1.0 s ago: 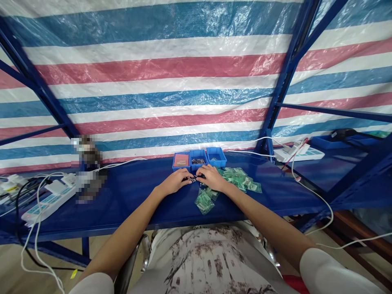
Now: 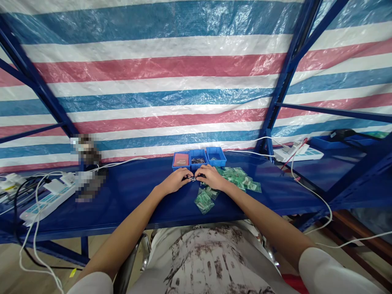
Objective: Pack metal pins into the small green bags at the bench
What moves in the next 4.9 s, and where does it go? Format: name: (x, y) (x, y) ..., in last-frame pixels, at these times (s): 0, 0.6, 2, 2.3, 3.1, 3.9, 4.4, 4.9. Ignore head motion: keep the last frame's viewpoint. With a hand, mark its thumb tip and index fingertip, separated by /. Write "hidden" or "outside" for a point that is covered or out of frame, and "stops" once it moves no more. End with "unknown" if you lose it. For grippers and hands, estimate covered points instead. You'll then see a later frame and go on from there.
thin metal pin: hidden hidden (197, 171) (201, 164) (201, 163) (204, 163) (203, 162) hidden
right hand: (197, 178)/(196, 178) (196, 179)/(199, 180) (198, 173)/(200, 176) (202, 164)/(202, 166) (202, 162)/(201, 167) (203, 160)/(207, 168) (201, 162)/(202, 163) (196, 179)/(197, 180)

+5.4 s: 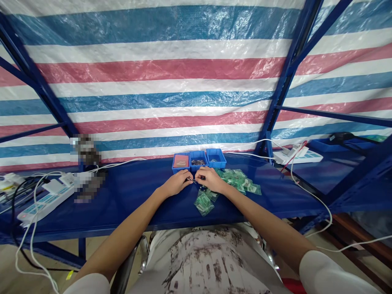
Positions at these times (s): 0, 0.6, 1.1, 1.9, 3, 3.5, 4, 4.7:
thin metal pin: (194, 180) (196, 174) (201, 171) (202, 170) (202, 170) (203, 167) (201, 163) (201, 163)
right hand: (196, 178)/(198, 181) (202, 171)/(203, 174) (204, 166)/(206, 171) (205, 167)/(204, 169) (204, 168)/(206, 169) (204, 169)/(206, 169) (205, 164)/(201, 165) (205, 165)/(203, 164)

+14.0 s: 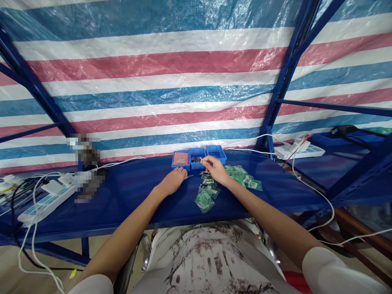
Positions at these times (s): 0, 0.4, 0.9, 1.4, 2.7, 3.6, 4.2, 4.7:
right hand: (202, 161)/(202, 164) (202, 161)/(202, 164) (201, 161)/(202, 164) (202, 161)/(202, 164) (205, 157)/(204, 159) (203, 157)/(202, 158) (195, 176)/(195, 178) (202, 165)/(201, 167)

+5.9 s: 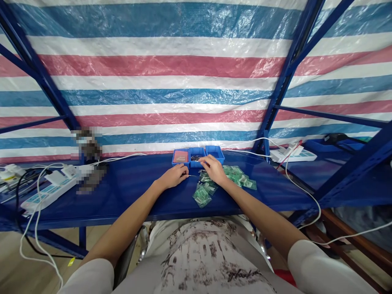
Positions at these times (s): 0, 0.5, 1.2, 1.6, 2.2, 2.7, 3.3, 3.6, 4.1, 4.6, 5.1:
right hand: (202, 162)/(198, 162) (204, 160)/(200, 161) (199, 163)/(201, 163) (201, 158)/(200, 162) (200, 161)/(204, 161) (202, 158)/(202, 161) (201, 158)/(201, 158) (199, 163)/(198, 162) (195, 174)/(192, 175) (194, 174)/(196, 177) (198, 168)/(197, 172)

